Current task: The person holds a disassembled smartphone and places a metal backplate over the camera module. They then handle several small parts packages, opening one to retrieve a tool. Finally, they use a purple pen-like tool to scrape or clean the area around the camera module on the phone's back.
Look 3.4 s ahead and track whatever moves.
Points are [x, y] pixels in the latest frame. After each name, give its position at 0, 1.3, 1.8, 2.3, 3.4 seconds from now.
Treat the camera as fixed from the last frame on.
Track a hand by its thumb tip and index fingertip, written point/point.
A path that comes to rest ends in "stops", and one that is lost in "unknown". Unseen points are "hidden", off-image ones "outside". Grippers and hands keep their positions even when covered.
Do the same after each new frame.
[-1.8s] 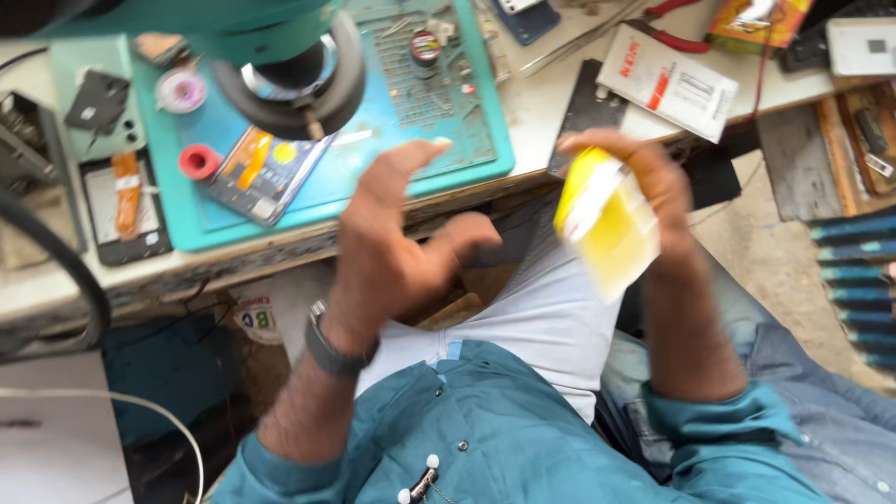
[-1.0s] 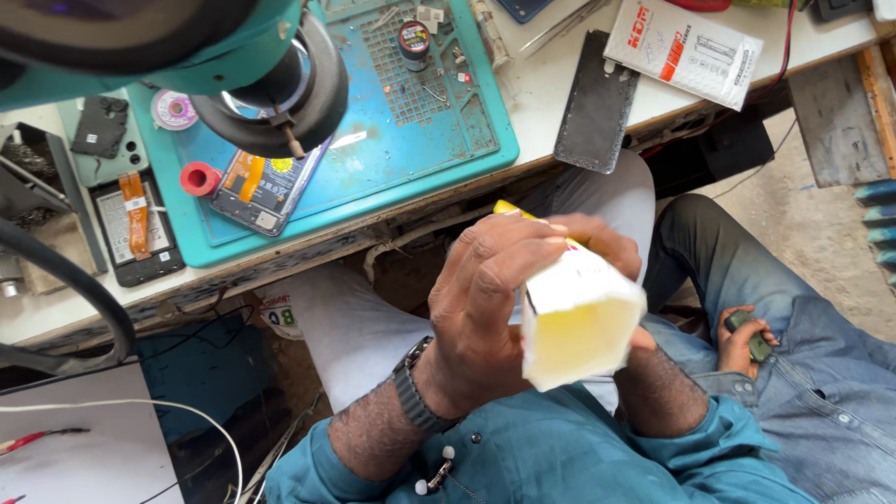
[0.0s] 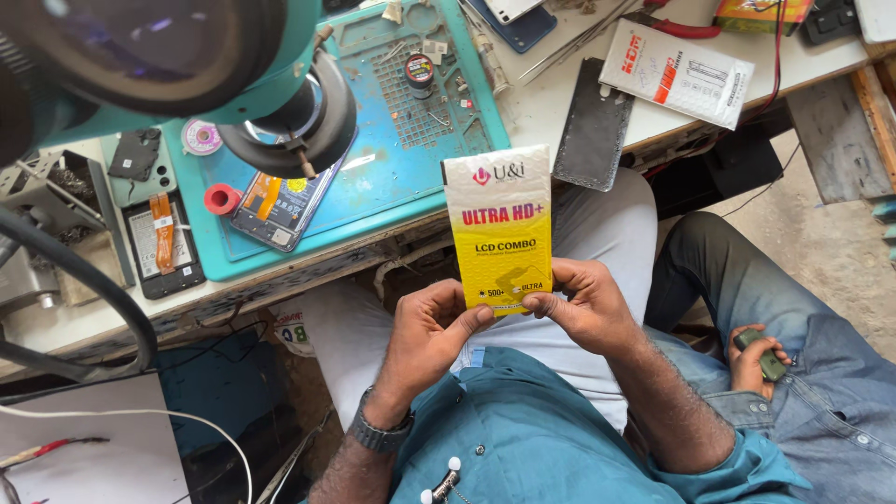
yellow and white LCD combo packet: [501, 231] [504, 347] [552, 238] [521, 31] [521, 31]
backless purple smartphone with orange flex cable: [290, 196] [290, 196] [290, 196] [303, 176] hidden
left hand: [488, 309]/[492, 300] [473, 291]/[473, 293] [417, 278]/[403, 251] [325, 210]/[277, 194] unknown
right hand: [524, 304]/[515, 289] [511, 281]/[517, 283] [578, 219]/[561, 199] unknown

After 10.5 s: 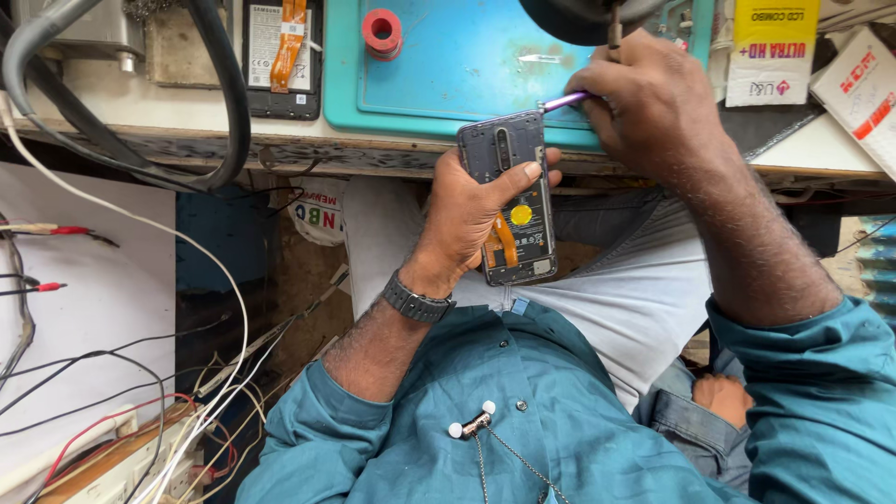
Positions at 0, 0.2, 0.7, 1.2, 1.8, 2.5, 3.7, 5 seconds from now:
backless purple smartphone with orange flex cable: [508, 199] [511, 204] [551, 222] [595, 253] [566, 252] [596, 283] [558, 322] [556, 352]
purple pen-like screwdriver: [577, 98] [572, 94] [674, 112] [719, 155] [715, 113] [719, 228] [629, 261] [616, 296]
left hand: [533, 167]/[533, 135] [535, 174]/[536, 146] [570, 174]/[587, 157] [612, 212]/[622, 185] [573, 211]/[587, 196] [618, 280]/[621, 255] [557, 254]/[553, 260] [588, 320]/[575, 280]
right hand: [584, 97]/[582, 89] [585, 92]/[586, 86] [643, 128]/[648, 133] [663, 147]/[671, 151] [672, 125]/[668, 102] [650, 260]/[657, 242] [597, 284]/[589, 258] [611, 299]/[597, 271]

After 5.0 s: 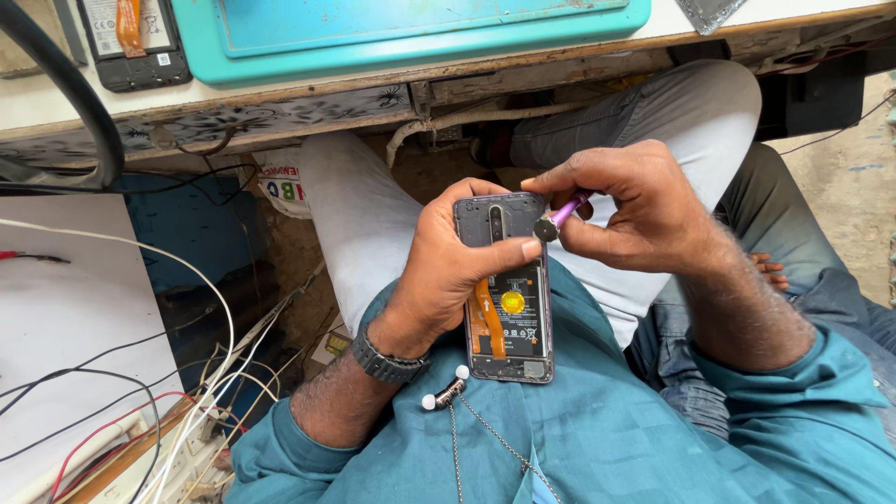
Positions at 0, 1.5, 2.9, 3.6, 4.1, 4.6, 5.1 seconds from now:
backless purple smartphone with orange flex cable: [504, 287] [517, 301] [524, 306] [518, 241] [512, 266] stops
purple pen-like screwdriver: [564, 213] [581, 229] [595, 229] [607, 206] [684, 199] [624, 197] [614, 193]
left hand: [533, 246]/[518, 203] [556, 264]/[529, 221] [564, 271]/[537, 225] [555, 228]/[522, 192] [548, 231]/[512, 186] [508, 190]/[500, 176] [525, 196]/[516, 183]
right hand: [560, 217]/[540, 188] [561, 231]/[555, 205] [573, 248]/[567, 211] [559, 208]/[568, 191] [630, 182]/[630, 193] [569, 221]/[555, 173] [557, 210]/[548, 160]

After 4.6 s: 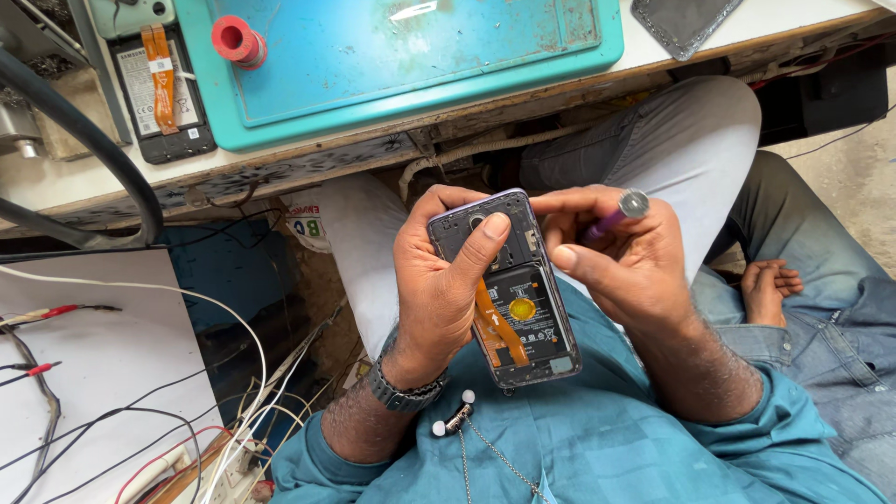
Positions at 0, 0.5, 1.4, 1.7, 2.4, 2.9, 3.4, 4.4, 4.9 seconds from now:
backless purple smartphone with orange flex cable: [507, 288] [508, 293] [494, 299] [493, 297] [500, 292] [510, 269] [502, 275] [513, 281] [502, 284]
purple pen-like screwdriver: [608, 223] [600, 218] [544, 229] [542, 225] [553, 213] [595, 221] [648, 229] [611, 192] [574, 223]
left hand: [496, 224]/[489, 211] [511, 228]/[504, 216] [521, 242]/[509, 214] [515, 237]/[504, 211] [520, 230]/[507, 209] [523, 226]/[503, 206] [510, 222]/[491, 200] [532, 226]/[509, 206] [529, 229]/[508, 208]
right hand: [557, 248]/[541, 203] [547, 238]/[535, 191] [545, 245]/[512, 187] [548, 239]/[512, 185] [551, 225]/[519, 178] [544, 234]/[546, 200] [585, 215]/[588, 227] [563, 212]/[544, 175] [547, 233]/[527, 170]

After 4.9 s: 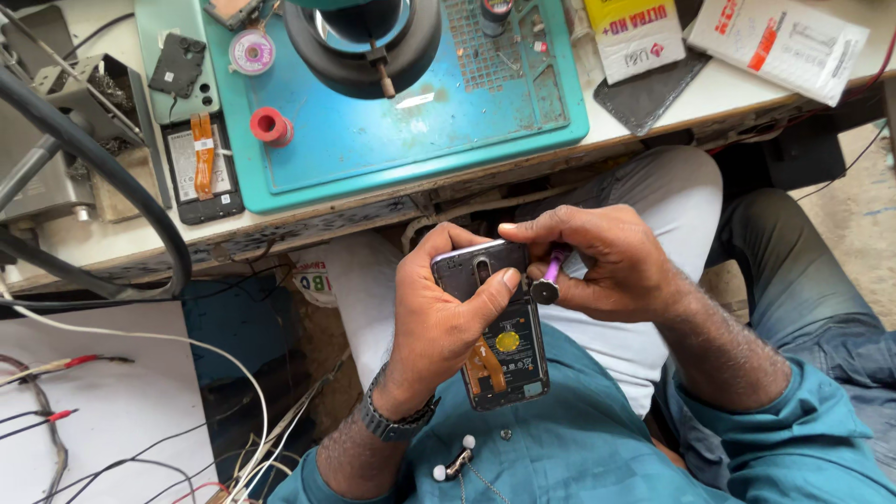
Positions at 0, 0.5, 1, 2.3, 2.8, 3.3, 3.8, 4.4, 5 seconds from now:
backless purple smartphone with orange flex cable: [493, 325] [490, 326] [488, 321] [499, 293] [502, 314] [493, 322] [504, 321] [510, 288] [489, 303]
purple pen-like screwdriver: [553, 270] [555, 276] [568, 253] [559, 286] [585, 244] [621, 246] [618, 249] [614, 220] [571, 250]
left hand: [514, 275]/[495, 258] [511, 277]/[492, 262] [503, 271]/[484, 254] [519, 270]/[501, 253] [504, 256]/[495, 251] [490, 258]/[490, 254] [511, 280]/[503, 269] [473, 256]/[489, 223] [458, 283]/[467, 232]
right hand: [531, 279]/[511, 226] [521, 268]/[509, 232] [533, 266]/[510, 228] [536, 244]/[550, 247] [548, 251]/[548, 251] [570, 238]/[559, 234] [537, 261]/[534, 249] [555, 227]/[537, 195] [514, 260]/[501, 220]

